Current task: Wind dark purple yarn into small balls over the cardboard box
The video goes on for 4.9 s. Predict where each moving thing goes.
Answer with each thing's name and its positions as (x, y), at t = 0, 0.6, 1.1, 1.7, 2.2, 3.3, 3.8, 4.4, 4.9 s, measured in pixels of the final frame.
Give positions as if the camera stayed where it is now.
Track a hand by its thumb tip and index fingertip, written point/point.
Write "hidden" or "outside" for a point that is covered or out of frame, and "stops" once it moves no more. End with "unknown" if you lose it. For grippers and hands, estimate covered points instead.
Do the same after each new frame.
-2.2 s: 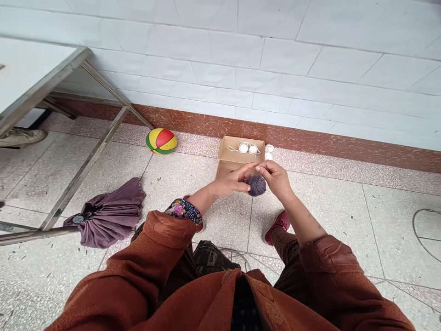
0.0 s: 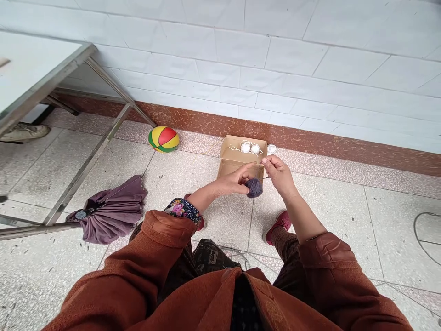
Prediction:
large dark purple yarn ball: (254, 188) (239, 166) (257, 184) (239, 169) hidden (257, 190) (239, 172) (259, 187) (258, 180)
left hand: (249, 192)/(258, 164) (241, 169)/(242, 161) (252, 189)/(262, 162) (241, 174)/(242, 162) unknown

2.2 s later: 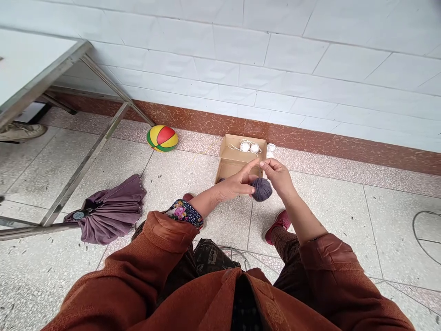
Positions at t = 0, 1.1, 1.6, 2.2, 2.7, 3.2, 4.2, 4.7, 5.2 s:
large dark purple yarn ball: hidden (257, 189) (238, 171) (259, 186) (258, 180) (242, 168) (246, 167) (249, 161) (264, 184)

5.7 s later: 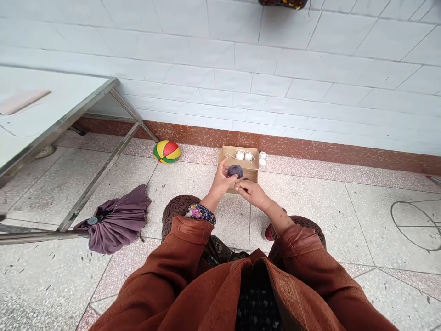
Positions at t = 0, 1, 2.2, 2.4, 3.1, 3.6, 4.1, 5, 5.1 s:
large dark purple yarn ball: (235, 172) (229, 181) (235, 160) (246, 169) (236, 159) (239, 154) (243, 160) (238, 161) (240, 163)
left hand: (238, 176)/(228, 158) (230, 185)/(224, 169) (241, 168)/(231, 141) (246, 176)/(241, 148) (240, 164)/(233, 142) (239, 158)/(232, 140) (247, 168)/(240, 146) (242, 166)/(234, 147) (245, 169)/(237, 150)
right hand: (235, 188)/(235, 191) (228, 199)/(227, 201) (241, 165)/(239, 167) (247, 148)/(247, 152) (241, 152)/(239, 157) (242, 162)/(244, 168) (252, 163)/(250, 168) (241, 176)/(242, 179) (247, 167)/(246, 170)

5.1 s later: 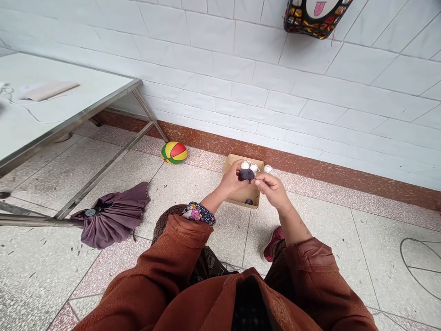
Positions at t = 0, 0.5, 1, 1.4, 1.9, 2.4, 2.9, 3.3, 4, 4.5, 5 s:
large dark purple yarn ball: (246, 175) (254, 174) (255, 176) (256, 178) (246, 173) (253, 175) (245, 171) (251, 176) (250, 180) (251, 180) (250, 174)
right hand: (254, 181)/(252, 184) (255, 172)/(255, 176) (255, 177)/(254, 181) (259, 168)/(259, 174) (256, 178)/(254, 180) (256, 169)/(257, 176) (251, 178)/(249, 181) (256, 169)/(256, 175) (253, 177)/(252, 181) (256, 172)/(256, 178) (253, 178)/(252, 180)

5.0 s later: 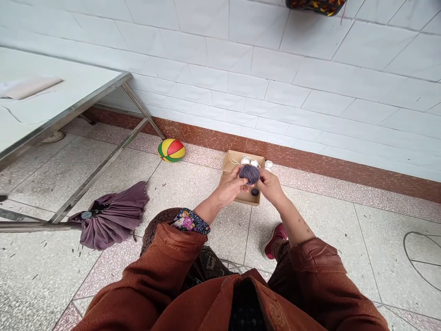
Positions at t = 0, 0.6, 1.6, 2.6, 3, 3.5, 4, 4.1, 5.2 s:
large dark purple yarn ball: (249, 174) (255, 186) (251, 183) (252, 183) (255, 183) (242, 171) (256, 188) stops
left hand: (249, 180)/(249, 168) (255, 192)/(256, 170) (252, 191)/(255, 170) (253, 192)/(256, 170) (252, 190)/(259, 172) (245, 178)/(243, 163) (255, 197)/(258, 167) stops
right hand: (253, 177)/(252, 179) (261, 175)/(262, 179) (264, 174)/(261, 179) (261, 177)/(260, 182) (256, 174)/(257, 179) (245, 188)/(246, 191) (256, 173)/(258, 178) stops

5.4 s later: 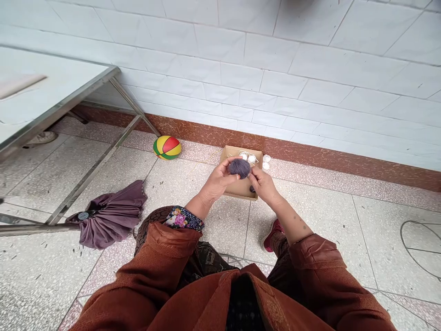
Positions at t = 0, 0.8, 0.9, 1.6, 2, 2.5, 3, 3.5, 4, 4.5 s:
large dark purple yarn ball: (239, 168) (251, 186) (248, 182) (247, 182) (247, 178) (234, 165) (251, 185) (229, 163) (249, 186) (235, 166)
left hand: (241, 177)/(241, 160) (249, 197)/(256, 166) (247, 191)/(252, 165) (247, 191)/(249, 164) (246, 186)/(252, 166) (238, 172)/(236, 157) (249, 193)/(255, 166) (232, 169)/(231, 156) (246, 191)/(253, 170) (236, 171)/(237, 159)
right hand: (245, 174)/(246, 178) (253, 167)/(253, 171) (250, 169)/(251, 174) (257, 171)/(255, 175) (249, 173)/(248, 178) (238, 188)/(240, 193) (253, 167)/(254, 173) (233, 192)/(233, 196) (260, 166)/(259, 172) (237, 186)/(237, 190)

